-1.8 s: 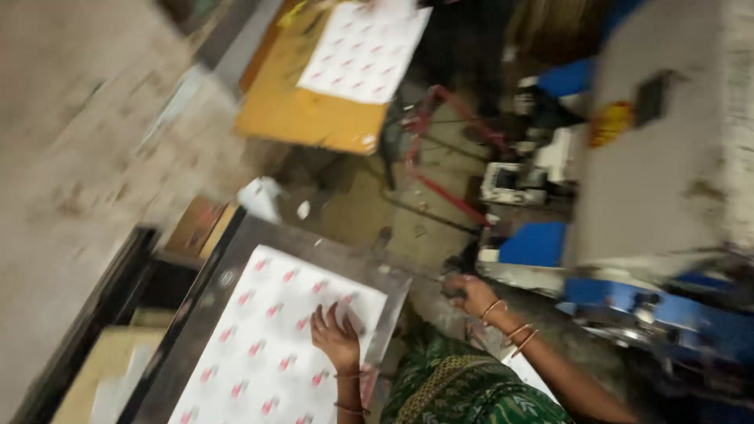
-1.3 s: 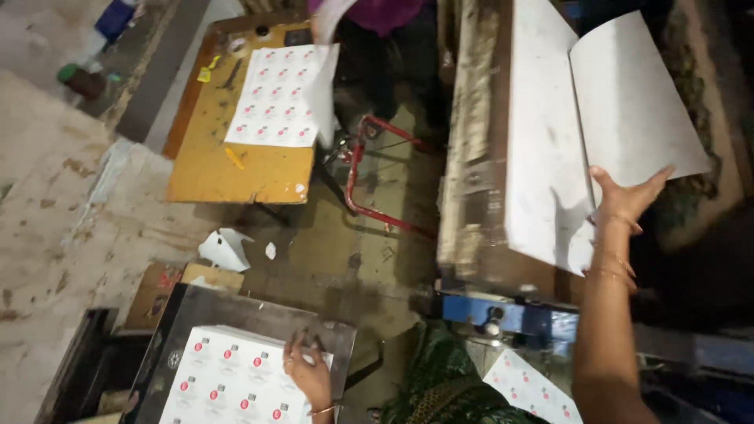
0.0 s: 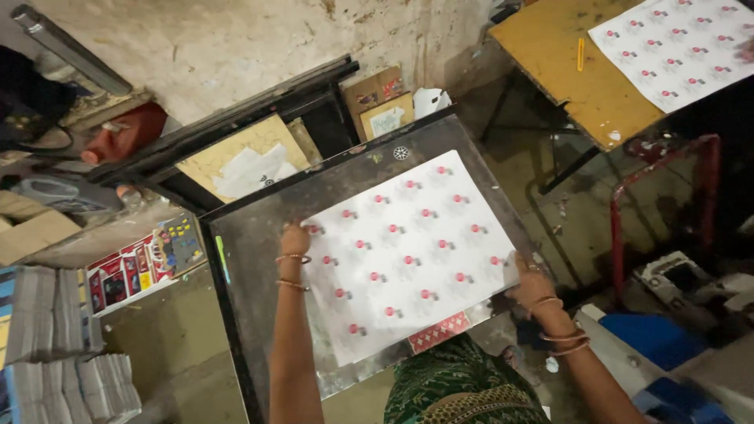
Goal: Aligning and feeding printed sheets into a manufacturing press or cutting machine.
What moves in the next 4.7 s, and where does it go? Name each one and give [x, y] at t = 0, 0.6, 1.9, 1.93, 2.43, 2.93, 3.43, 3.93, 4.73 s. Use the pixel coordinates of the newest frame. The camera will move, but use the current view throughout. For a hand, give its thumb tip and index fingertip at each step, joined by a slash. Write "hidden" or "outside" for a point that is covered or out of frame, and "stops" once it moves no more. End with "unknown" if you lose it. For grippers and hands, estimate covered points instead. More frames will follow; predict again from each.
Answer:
white sheet with red logos: [409, 254] [325, 245] [325, 245] [325, 245] hidden hidden hidden hidden hidden
white sheet with red logos: hidden hidden [569, 221] [536, 225] [424, 249] [440, 244] [745, 276] [745, 276] hidden
white sheet with red logos: [675, 45] [675, 45] [675, 45] [675, 45] [675, 45] [675, 45] [675, 45] outside [411, 247]
left hand: [308, 224]/[299, 214] [396, 239]/[386, 223] [374, 237]/[363, 232] [361, 240]/[351, 235] [306, 227]/[296, 219] [345, 215]/[331, 205] [531, 252]/[532, 236] [587, 287]/[585, 264] [305, 240]/[289, 237]
right hand: [512, 294]/[520, 249] [529, 311]/[539, 293] [492, 298]/[489, 271] [487, 297]/[483, 271] [512, 300]/[521, 253] [524, 295]/[538, 272] outside outside [504, 297]/[505, 254]

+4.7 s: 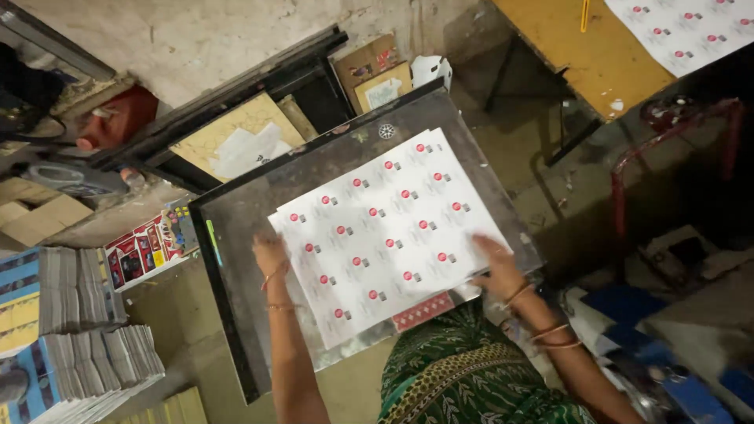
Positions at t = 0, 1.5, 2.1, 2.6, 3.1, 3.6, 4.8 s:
white sheet with red logos: [386, 233] [450, 229] [450, 229] hidden hidden hidden hidden
white sheet with red logos: hidden outside [474, 225] [395, 239] [401, 238] [441, 217] hidden
white sheet with red logos: [686, 29] [686, 29] [686, 29] hidden hidden hidden [400, 239]
left hand: [283, 233]/[268, 231] [519, 238]/[521, 224] [376, 225]/[376, 216] [295, 233]/[274, 227] [313, 207]/[302, 200] [512, 241]/[515, 224] [320, 247]/[306, 236]
right hand: [471, 282]/[473, 239] outside [496, 282]/[494, 262] [494, 280]/[499, 238] [503, 271]/[518, 242] outside [489, 281]/[485, 259]

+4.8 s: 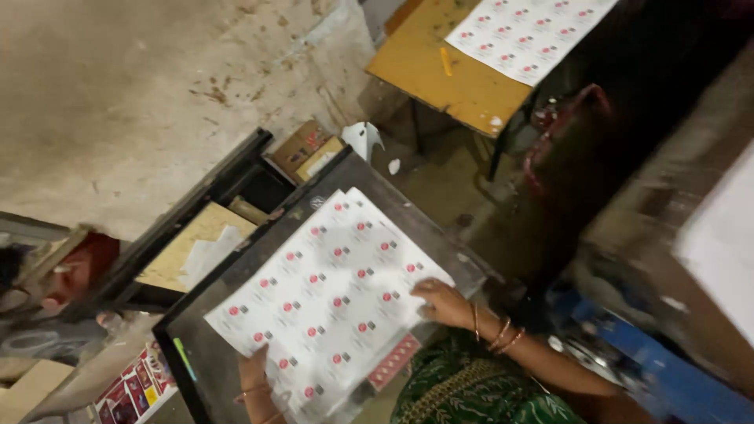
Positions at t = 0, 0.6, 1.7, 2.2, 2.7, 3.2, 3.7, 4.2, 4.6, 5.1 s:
white sheet with red logos: [330, 300] [339, 301] [374, 261] [374, 261] hidden hidden hidden hidden hidden hidden
white sheet with red logos: hidden hidden outside [446, 240] [338, 302] [336, 292] [380, 268] [380, 268] [380, 268] hidden
white sheet with red logos: [528, 29] [528, 29] [528, 29] [528, 29] hidden hidden hidden outside [492, 225] [340, 304]
left hand: [265, 333]/[251, 326] [254, 294]/[255, 292] [458, 261]/[454, 248] [372, 280]/[374, 272] unknown
right hand: [421, 312]/[411, 293] [445, 292]/[445, 257] outside [449, 330]/[436, 298] [426, 325]/[411, 279] [444, 294]/[445, 259] [567, 304]/[573, 288] outside [460, 314]/[446, 284] [415, 321]/[405, 294]

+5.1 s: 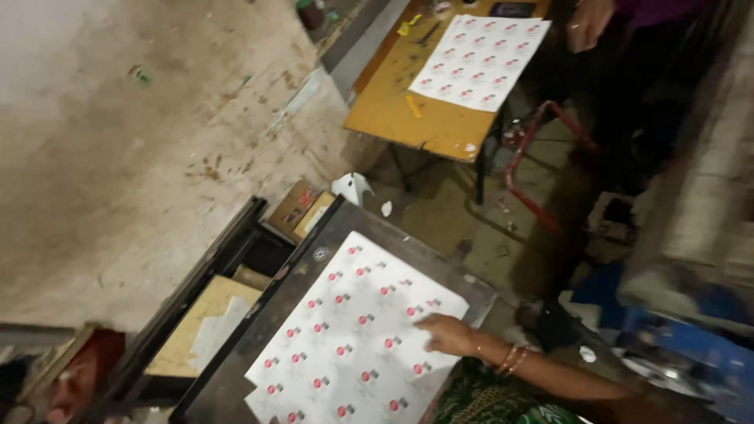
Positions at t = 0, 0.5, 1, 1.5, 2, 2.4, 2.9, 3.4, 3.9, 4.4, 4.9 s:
white sheet with red logos: [353, 347] [353, 364] [348, 346] [334, 342] [334, 342] [334, 342] [334, 342] hidden hidden hidden hidden
white sheet with red logos: hidden hidden hidden outside [559, 199] [404, 313] [365, 338] [365, 319] [362, 322] [357, 335] [356, 331]
left hand: [326, 349]/[319, 340] [260, 365]/[252, 357] [300, 335]/[285, 330] [438, 292]/[430, 281] [458, 296]/[445, 279] [319, 363]/[315, 364] [263, 374]/[236, 375] [268, 345]/[263, 344] [276, 352]/[265, 353] [271, 368]/[257, 367] [281, 348]/[257, 351]
right hand: [431, 348]/[416, 323] [450, 332]/[424, 297] [499, 320]/[495, 295] outside [539, 219]/[537, 214] [417, 359]/[401, 340] [446, 334]/[424, 294] [448, 301]/[442, 275] [432, 317]/[422, 286] [349, 362]/[339, 327] [408, 281]/[416, 260]

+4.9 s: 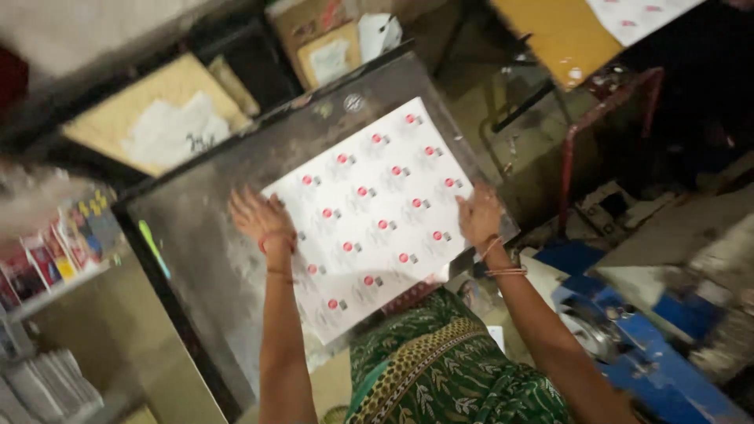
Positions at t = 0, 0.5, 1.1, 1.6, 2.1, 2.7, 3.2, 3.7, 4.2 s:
white sheet with red logos: hidden hidden hidden outside [536, 209] [377, 243] [393, 237] [635, 257] [635, 257]
white sheet with red logos: [642, 16] [642, 16] [642, 16] [642, 16] [642, 16] hidden hidden hidden outside
left hand: [278, 196]/[248, 186] [492, 241]/[492, 224] [584, 262]/[578, 285] [513, 255]/[515, 257] [404, 241]/[400, 219] [248, 231]/[222, 223] [269, 194]/[250, 184] [470, 216]/[469, 202] [501, 240]/[500, 222]
right hand: [459, 199]/[479, 181] [467, 248]/[460, 231] [609, 328]/[604, 307] outside [489, 286]/[476, 260] [472, 275]/[475, 226] [482, 265]/[500, 230] outside [700, 260]/[700, 256]

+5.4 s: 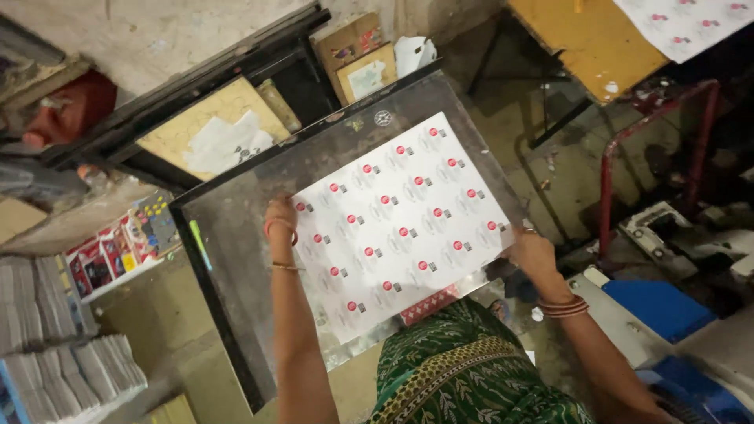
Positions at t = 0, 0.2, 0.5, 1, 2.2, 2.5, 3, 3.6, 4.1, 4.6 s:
white sheet with red logos: [398, 226] [396, 228] [389, 220] [449, 201] hidden hidden hidden hidden hidden hidden
white sheet with red logos: hidden hidden hidden outside [406, 228] [408, 230] [396, 214] [458, 200] [458, 200] hidden
white sheet with red logos: [686, 24] [686, 24] [686, 24] [686, 24] hidden hidden hidden outside [509, 201] [402, 238]
left hand: [289, 196]/[288, 196] [290, 198]/[286, 196] [406, 198]/[399, 183] [525, 216]/[522, 198] [297, 225]/[271, 213] [301, 202]/[296, 201] [378, 195]/[370, 184] [511, 213]/[512, 199] [409, 216]/[408, 203] [304, 235]/[284, 232]
right hand: [505, 253]/[515, 227] [503, 256]/[514, 239] [549, 281]/[555, 269] outside [514, 266]/[521, 211] [518, 254]/[527, 224] [581, 275]/[591, 254] outside [527, 274]/[522, 247] [509, 269]/[505, 223]

